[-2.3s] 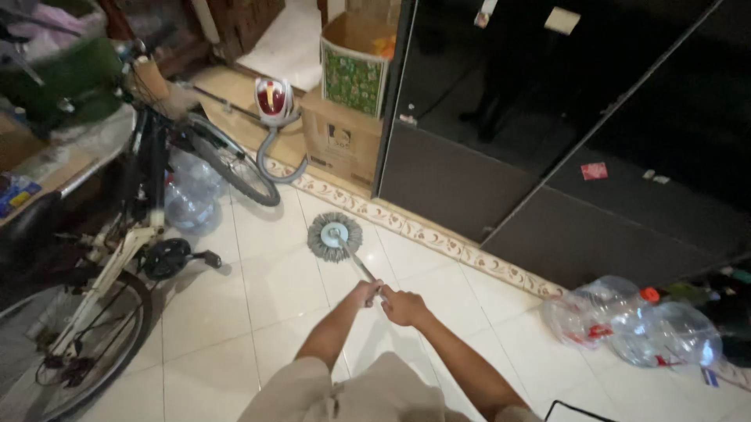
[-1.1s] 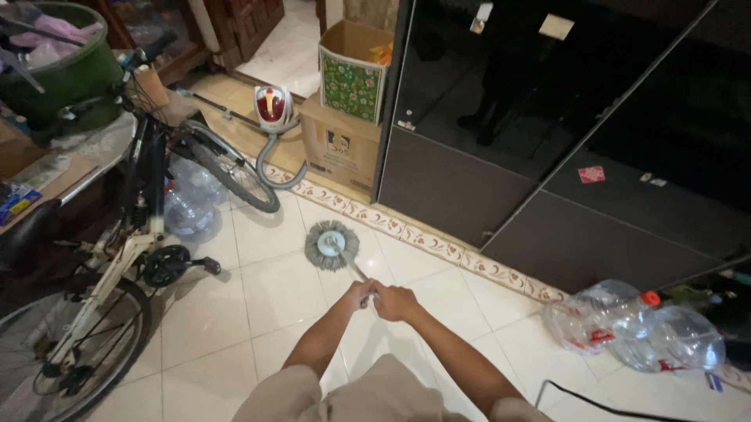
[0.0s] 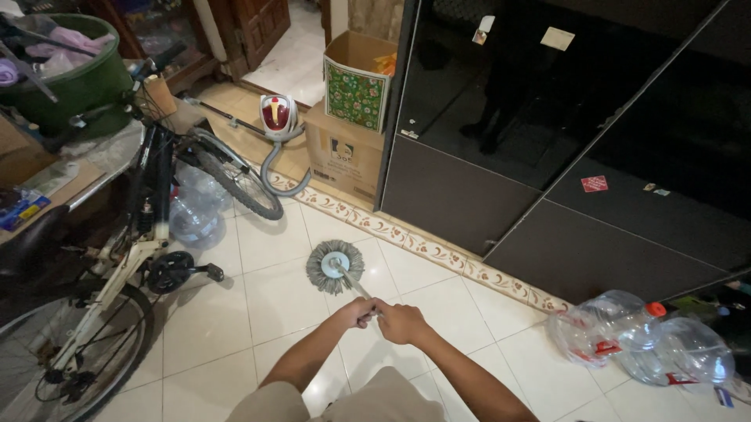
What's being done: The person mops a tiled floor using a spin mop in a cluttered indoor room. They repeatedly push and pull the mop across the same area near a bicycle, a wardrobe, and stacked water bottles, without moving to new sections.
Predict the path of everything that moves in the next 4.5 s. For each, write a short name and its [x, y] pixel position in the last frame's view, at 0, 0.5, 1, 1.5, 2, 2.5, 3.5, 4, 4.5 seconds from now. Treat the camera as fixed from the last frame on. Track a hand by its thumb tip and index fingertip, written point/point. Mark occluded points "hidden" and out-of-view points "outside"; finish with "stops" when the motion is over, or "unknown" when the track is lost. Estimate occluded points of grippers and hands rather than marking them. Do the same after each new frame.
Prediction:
spin mop with round gray head: [336, 266] [332, 266] [329, 260] [325, 256] [325, 266] [328, 273] [394, 269] [431, 262] [426, 263]
left hand: [382, 302]/[376, 311] [383, 303]/[377, 313] [383, 298]/[375, 311] [376, 296]/[373, 308] [376, 298]/[370, 312] [381, 303]/[373, 321] [449, 328]/[434, 328] [450, 326]/[443, 330] [464, 326]/[456, 328]
right hand: [379, 320]/[374, 309] [381, 321]/[380, 311] [380, 326]/[376, 312] [377, 319]/[373, 308] [379, 323]/[372, 315] [380, 333]/[374, 321] [446, 349]/[445, 340] [439, 341]/[443, 324] [462, 344]/[462, 335]

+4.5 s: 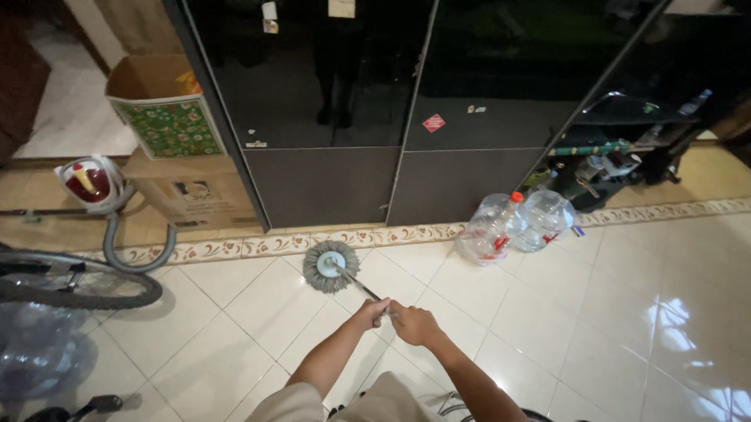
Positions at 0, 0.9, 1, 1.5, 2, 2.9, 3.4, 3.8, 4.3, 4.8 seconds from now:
spin mop with round gray head: [331, 265] [325, 259] [326, 266] [319, 263] [302, 268] [270, 295] [248, 316] [214, 324] [172, 343] [158, 346]
left hand: [392, 298]/[386, 306] [377, 299]/[371, 309] [377, 300]/[372, 313] [372, 296]/[366, 307] [363, 292]/[360, 308] [333, 315]/[340, 329] [322, 321]/[324, 334] [297, 314]/[303, 328] [275, 324]/[273, 334] [253, 325]/[254, 334]
right hand: [395, 319]/[392, 311] [375, 324]/[376, 316] [376, 326]/[373, 316] [372, 320]/[372, 313] [364, 322]/[359, 314] [342, 343]/[338, 338] [330, 348]/[323, 342] [307, 342]/[306, 337] [284, 345]/[282, 342] [262, 341]/[261, 340]

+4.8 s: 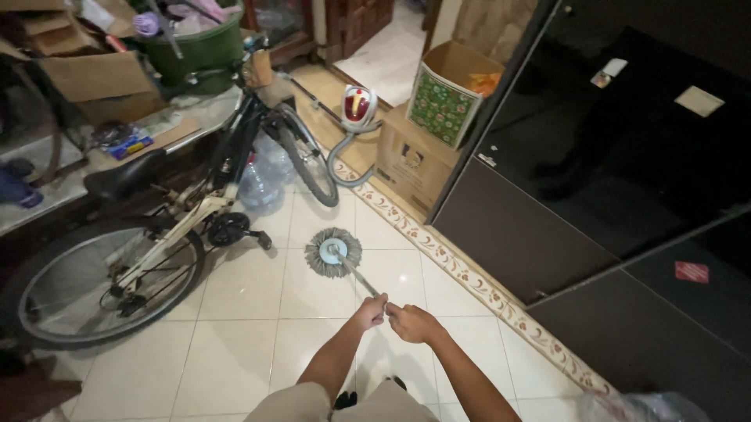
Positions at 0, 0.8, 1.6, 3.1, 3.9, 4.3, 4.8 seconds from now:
spin mop with round gray head: [333, 252] [348, 260] [332, 277] [271, 315] [274, 321] [266, 309] [263, 314]
left hand: [388, 296]/[383, 303] [399, 285]/[400, 296] [389, 295]/[389, 304] [335, 319]/[338, 326] [342, 315]/[345, 323] [335, 305]/[344, 318] [331, 306]/[338, 316]
right hand: [392, 319]/[391, 316] [416, 309]/[410, 304] [408, 316]/[404, 312] [355, 345]/[353, 343] [362, 338]/[349, 326] [354, 341]/[343, 328] [346, 340]/[333, 321]

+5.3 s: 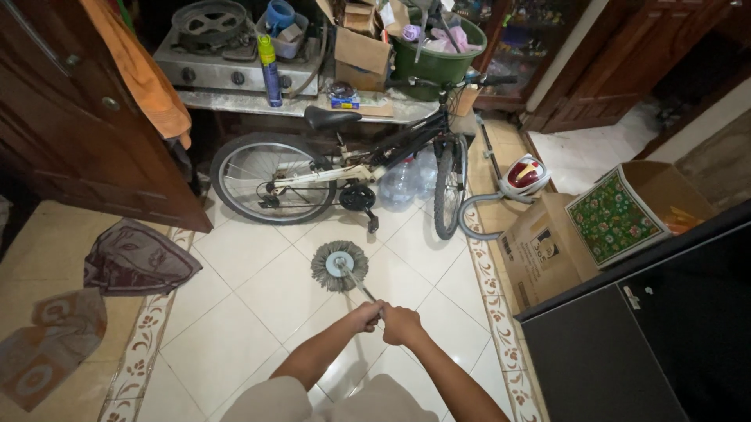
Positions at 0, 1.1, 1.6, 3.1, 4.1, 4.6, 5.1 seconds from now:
spin mop with round gray head: [339, 265] [328, 267] [319, 261] [280, 269] [219, 282] [210, 282] [205, 285]
left hand: [386, 303]/[385, 312] [376, 306]/[375, 315] [368, 308]/[368, 318] [334, 304]/[334, 312] [290, 302]/[296, 316] [285, 299]/[289, 308] [277, 296]/[287, 305]
right hand: [385, 332]/[385, 309] [383, 332]/[381, 325] [375, 335]/[371, 325] [341, 321]/[334, 322] [291, 331]/[286, 334] [292, 320]/[285, 323] [288, 316]/[277, 320]

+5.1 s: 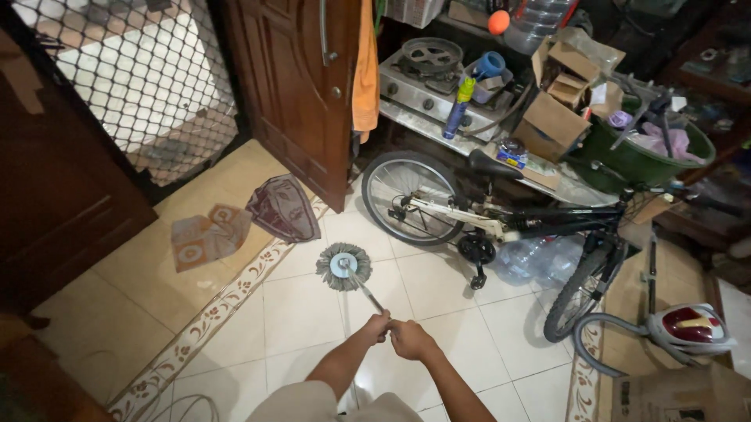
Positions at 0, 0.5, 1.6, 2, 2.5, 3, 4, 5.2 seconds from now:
spin mop with round gray head: [344, 266] [333, 268] [316, 273] [312, 276] [313, 278] [349, 264] [447, 288] [480, 304]
left hand: [388, 308]/[392, 321] [381, 312]/[385, 325] [359, 305]/[362, 320] [362, 314]/[364, 327] [386, 316]/[386, 326] [408, 318]/[399, 325] [483, 367]/[480, 371] outside
right hand: [396, 333]/[384, 331] [389, 339]/[376, 339] [364, 332]/[358, 324] [365, 340]/[360, 332] [397, 339]/[388, 332] [399, 335]/[390, 325] [491, 384]/[483, 371] outside/[500, 415]

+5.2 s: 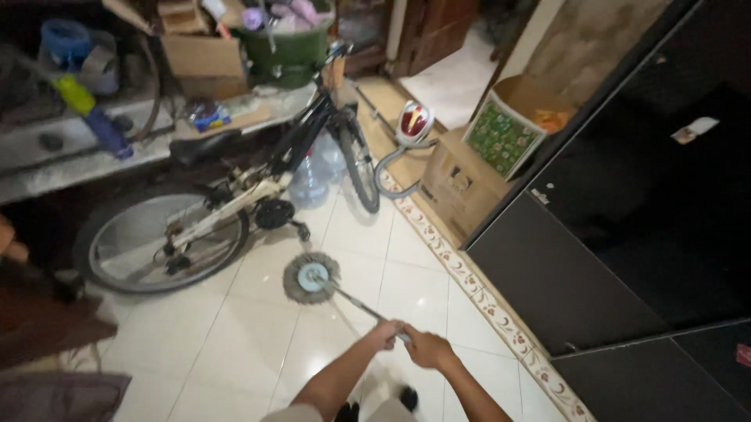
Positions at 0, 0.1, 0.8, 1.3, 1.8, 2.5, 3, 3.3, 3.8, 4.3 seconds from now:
spin mop with round gray head: [312, 278] [321, 277] [378, 277] [431, 283] [463, 290] [490, 292] [493, 296] [493, 292] [493, 298] [490, 290]
left hand: [405, 322]/[405, 326] [407, 324]/[402, 328] [442, 335]/[433, 339] [479, 358]/[472, 360] [495, 365]/[493, 360] [511, 373]/[508, 373] [519, 374]/[510, 370] [516, 363]/[511, 368] [519, 369]/[505, 366] [513, 362]/[498, 363]
right hand: [406, 342]/[400, 328] [409, 343]/[401, 330] [438, 357]/[434, 340] [484, 378]/[477, 364] [499, 377]/[498, 363] [509, 386]/[509, 375] [522, 384]/[518, 375] [513, 381]/[514, 371] [515, 383]/[515, 373] [511, 398]/[506, 369]

